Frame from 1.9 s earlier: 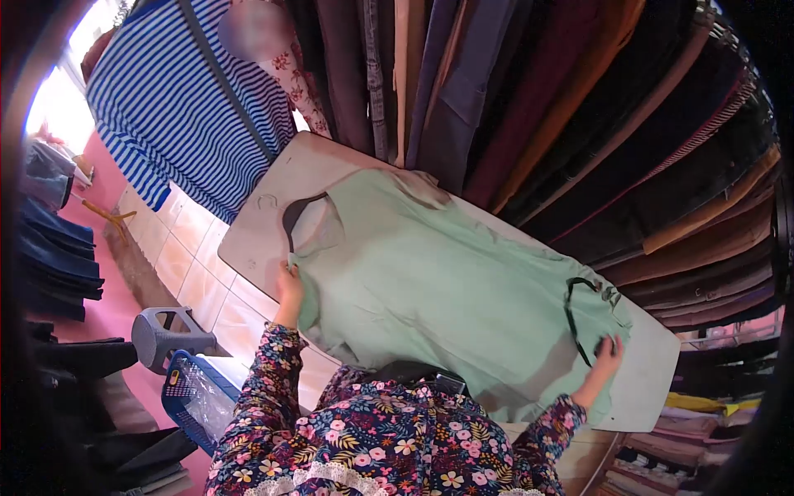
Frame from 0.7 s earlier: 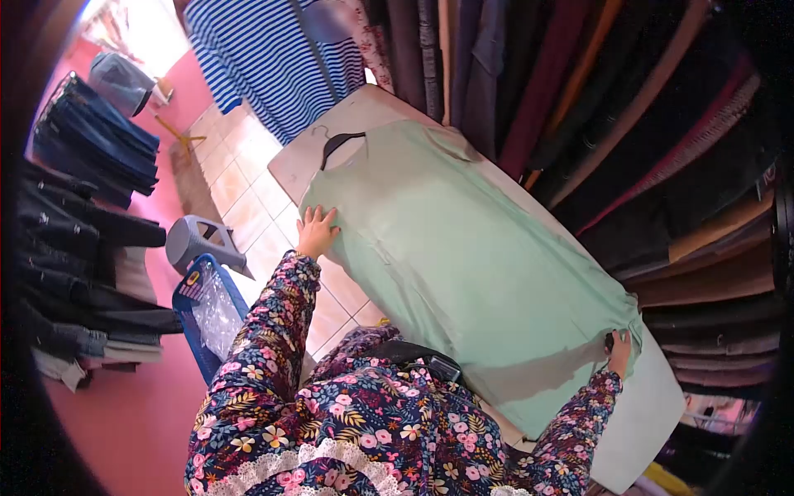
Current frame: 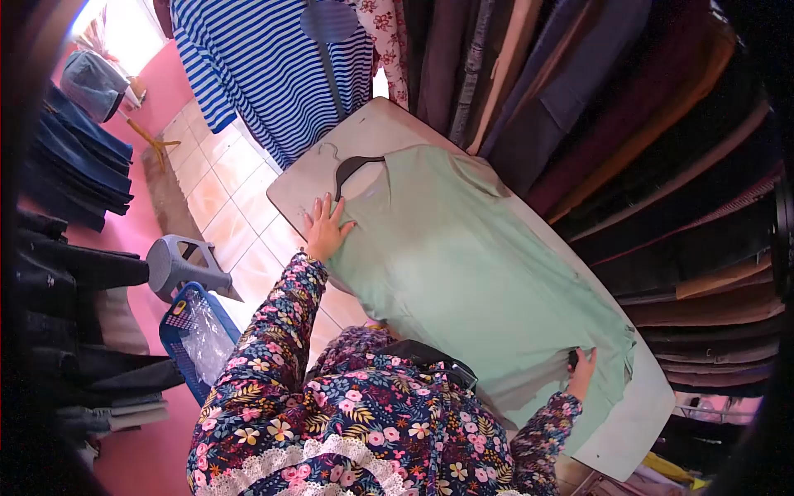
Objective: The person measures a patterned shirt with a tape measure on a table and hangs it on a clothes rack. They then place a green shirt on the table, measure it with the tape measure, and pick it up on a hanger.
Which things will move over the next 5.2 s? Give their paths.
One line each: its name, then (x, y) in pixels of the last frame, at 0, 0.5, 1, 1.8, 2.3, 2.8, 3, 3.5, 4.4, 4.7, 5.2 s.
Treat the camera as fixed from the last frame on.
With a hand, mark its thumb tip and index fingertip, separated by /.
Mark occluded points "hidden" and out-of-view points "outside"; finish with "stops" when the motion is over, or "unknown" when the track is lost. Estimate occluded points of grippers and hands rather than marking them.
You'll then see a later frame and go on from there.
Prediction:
light green shirt on a black hanger: (469, 285) (477, 283) (520, 306) stops
black retractable tape measure with strap: (574, 358) (600, 341) (578, 361) (465, 283) (465, 273) (462, 272) (462, 270) (479, 285) (512, 321) (519, 328) (534, 341)
left hand: (352, 224)/(344, 199) (359, 222)/(347, 194) (366, 214)/(359, 192) (427, 250)/(426, 247) (422, 225)/(421, 220) (419, 254)/(423, 232) (419, 254)/(422, 232) (421, 254)/(421, 231) (424, 265)/(428, 240) (423, 268)/(435, 249) (429, 276)/(439, 250)
right hand: (579, 350)/(594, 347) (604, 329)/(617, 325) (586, 357)/(599, 344) (458, 289)/(469, 279) (462, 276)/(472, 267) (460, 276)/(470, 266) (459, 276)/(469, 265) (475, 289)/(485, 280) (507, 324)/(516, 317) (513, 331)/(522, 324) (526, 344)/(535, 337)

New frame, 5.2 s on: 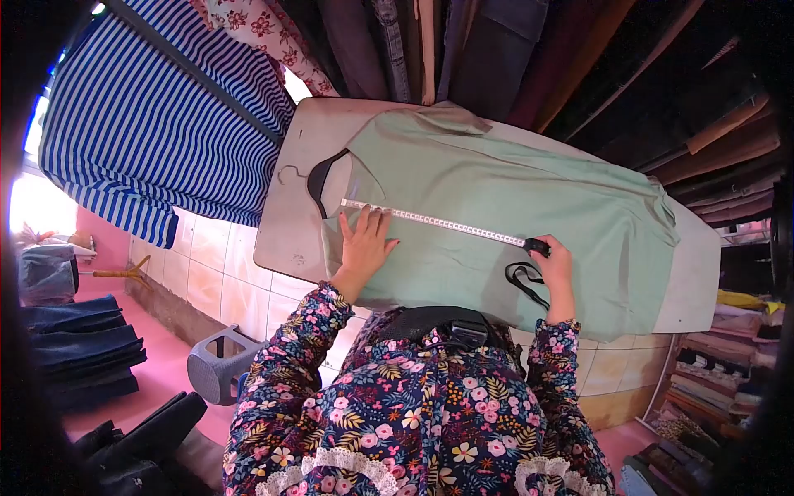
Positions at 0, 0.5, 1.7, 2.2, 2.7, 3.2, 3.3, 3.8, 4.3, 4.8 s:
black retractable tape measure with strap: (537, 247) (546, 252) (551, 260) (529, 252) (514, 250) (507, 259) (504, 262) (524, 255) (591, 286) (608, 287)
left hand: (395, 241)/(389, 212) (403, 246)/(399, 217) (368, 246)/(366, 218) (355, 243)/(350, 215) unknown
right hand: (534, 253)/(538, 241) (542, 259)/(548, 247) (544, 264)/(553, 252) (529, 256)/(541, 240) (524, 257)/(534, 238) (510, 260)/(515, 242) (507, 265)/(514, 246) (524, 255)/(527, 242) (592, 287)/(594, 279) (604, 292)/(608, 280)

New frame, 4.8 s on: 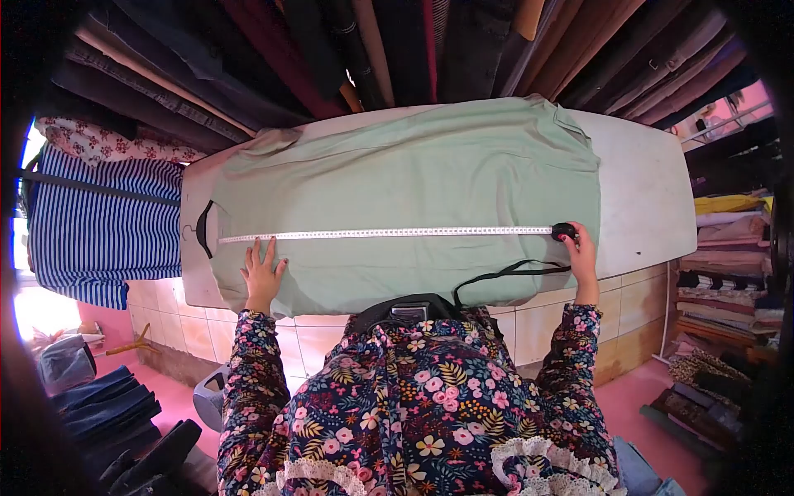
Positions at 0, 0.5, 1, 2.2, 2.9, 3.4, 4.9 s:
black retractable tape measure with strap: (564, 232) (573, 200) (583, 211) (607, 216) (608, 215) (607, 210) (668, 235)
right hand: (562, 238)/(563, 225) (574, 208)/(580, 194) (586, 219)/(588, 207) (612, 225)/(609, 213) (611, 224)/(609, 213) (608, 218)/(611, 205) (527, 182)/(553, 169)

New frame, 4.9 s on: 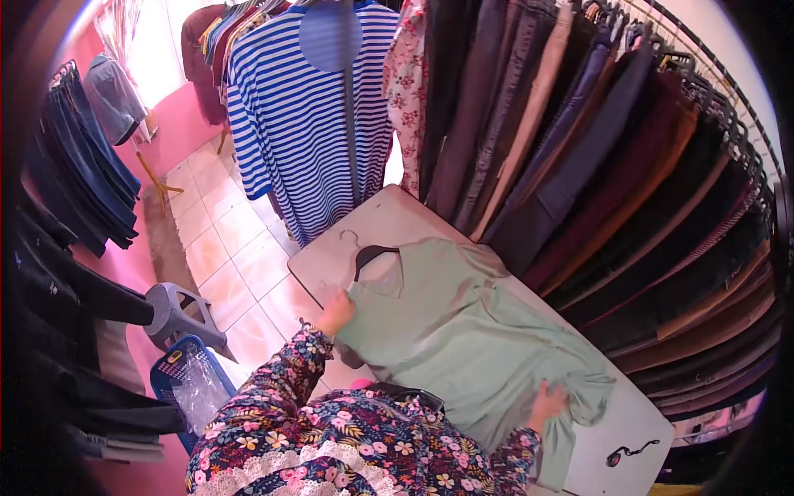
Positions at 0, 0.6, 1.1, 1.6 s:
light green shirt on a black hanger: (459, 341) (377, 340) (321, 316) (289, 232)
left hand: (351, 300)/(344, 292) (280, 304)/(272, 303) (234, 276)/(228, 269) (224, 152)/(221, 145)
right hand: (543, 382)/(564, 384) (447, 329)/(445, 314) (375, 261)/(372, 235) (338, 176)/(337, 162)

